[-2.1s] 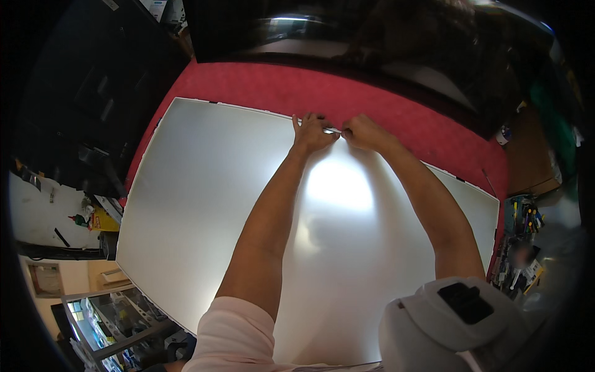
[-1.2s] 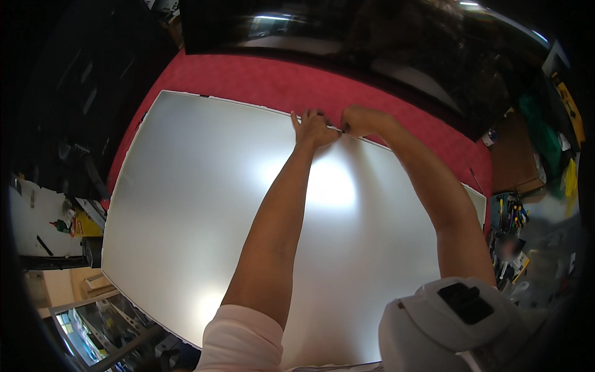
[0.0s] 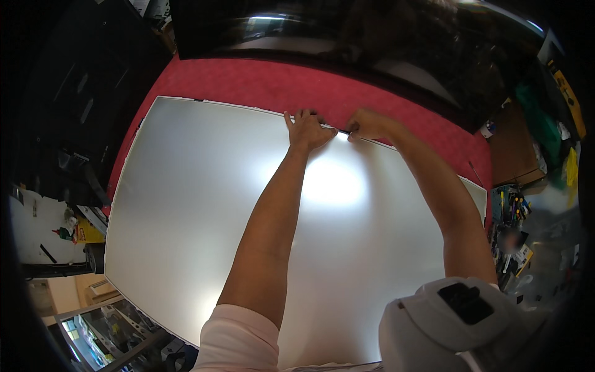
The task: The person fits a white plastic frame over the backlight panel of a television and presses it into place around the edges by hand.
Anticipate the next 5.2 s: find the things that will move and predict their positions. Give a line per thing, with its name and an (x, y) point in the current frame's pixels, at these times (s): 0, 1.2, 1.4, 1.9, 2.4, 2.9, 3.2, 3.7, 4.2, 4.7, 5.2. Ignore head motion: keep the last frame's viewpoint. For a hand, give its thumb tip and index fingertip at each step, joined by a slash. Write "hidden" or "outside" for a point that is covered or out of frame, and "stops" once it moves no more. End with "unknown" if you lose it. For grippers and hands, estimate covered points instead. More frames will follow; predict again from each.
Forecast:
left hand: (334, 132)/(323, 125) (342, 134)/(342, 131) (341, 133)/(344, 130) (338, 133)/(338, 134) (343, 130)/(343, 132) (332, 136)/(331, 137) (333, 133)/(331, 134) (338, 131)/(342, 130) (332, 132)/(333, 134) stops

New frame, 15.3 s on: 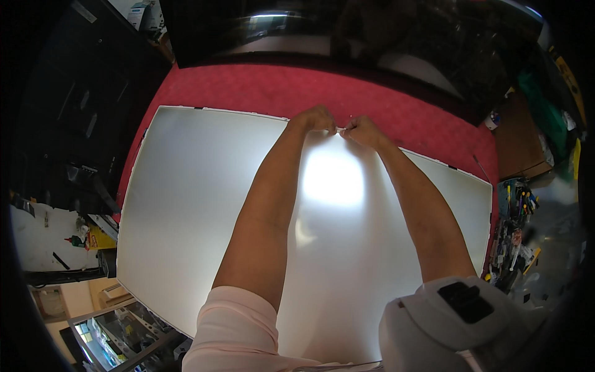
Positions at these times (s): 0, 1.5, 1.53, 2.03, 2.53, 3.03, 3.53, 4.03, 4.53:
small black clip: (342, 129) (343, 129) (343, 129) (342, 131) (341, 130) (341, 130) (340, 130) (340, 130) (327, 128)
left hand: (330, 133)/(332, 132) (336, 130)/(336, 128) (335, 130)/(336, 127) (335, 130)/(334, 128) (334, 131)/(333, 130) (334, 137)/(333, 129) (302, 141)/(291, 122) (313, 143)/(292, 122) (313, 146)/(298, 126)
right hand: (342, 134)/(345, 134) (346, 130)/(346, 129) (345, 130)/(346, 129) (344, 132)/(344, 132) (339, 132)/(343, 134) (341, 133)/(343, 133) (298, 185)/(307, 153) (372, 137)/(387, 122) (321, 127)/(328, 125)

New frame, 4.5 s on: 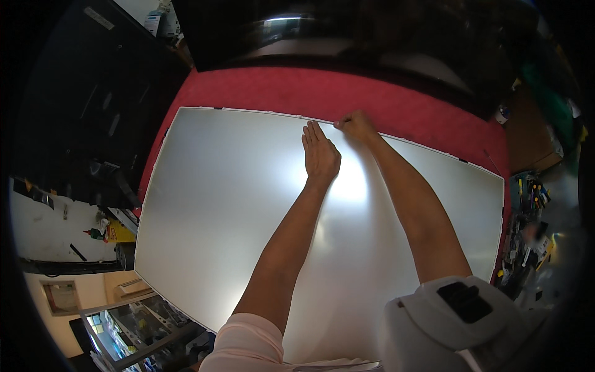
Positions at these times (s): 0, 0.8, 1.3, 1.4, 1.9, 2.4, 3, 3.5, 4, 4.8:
left hand: (326, 142)/(312, 124) (334, 118)/(326, 119) (321, 111)/(318, 118) (321, 113)/(318, 118) (317, 113)/(316, 121) (307, 110)/(311, 110) (317, 113)/(320, 112) (321, 114)/(321, 113) (333, 121)/(333, 118) (339, 124)/(338, 123)
right hand: (334, 125)/(340, 123) (372, 144)/(380, 130) (341, 126)/(343, 123) (342, 122)/(344, 122) (340, 124)/(343, 123) (317, 163)/(324, 139) (361, 104)/(361, 110) (343, 129)/(344, 125) (384, 98)/(388, 102) (374, 116)/(381, 112)

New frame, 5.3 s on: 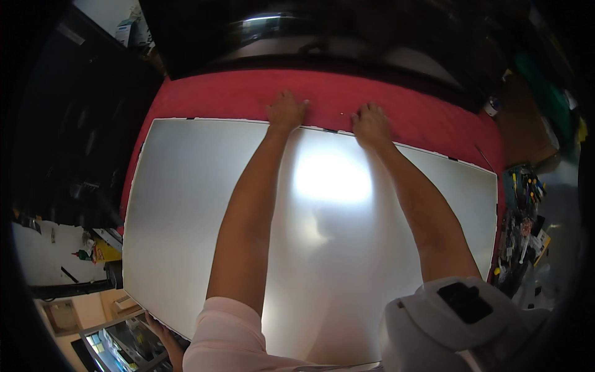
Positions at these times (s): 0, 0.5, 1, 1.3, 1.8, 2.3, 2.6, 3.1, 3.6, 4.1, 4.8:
small yellow and black hand tool: hidden (256, 154) (215, 240) (209, 272) (235, 329) (254, 342) (254, 366) outside outside outside hidden
left hand: (303, 99)/(292, 101) (262, 148)/(262, 142) (220, 235)/(220, 228) (211, 267)/(211, 263) (241, 322)/(239, 318) (259, 337)/(256, 332) (260, 359)/(255, 354) outside outside outside outside
right hand: (357, 115)/(363, 111) (287, 197)/(287, 170) (437, 183)/(448, 162) (485, 194)/(497, 187) (458, 183)/(468, 168) (464, 179)/(474, 164) (470, 184)/(485, 174) (361, 268)/(375, 240) outside/(276, 355) outside/(200, 371) outside

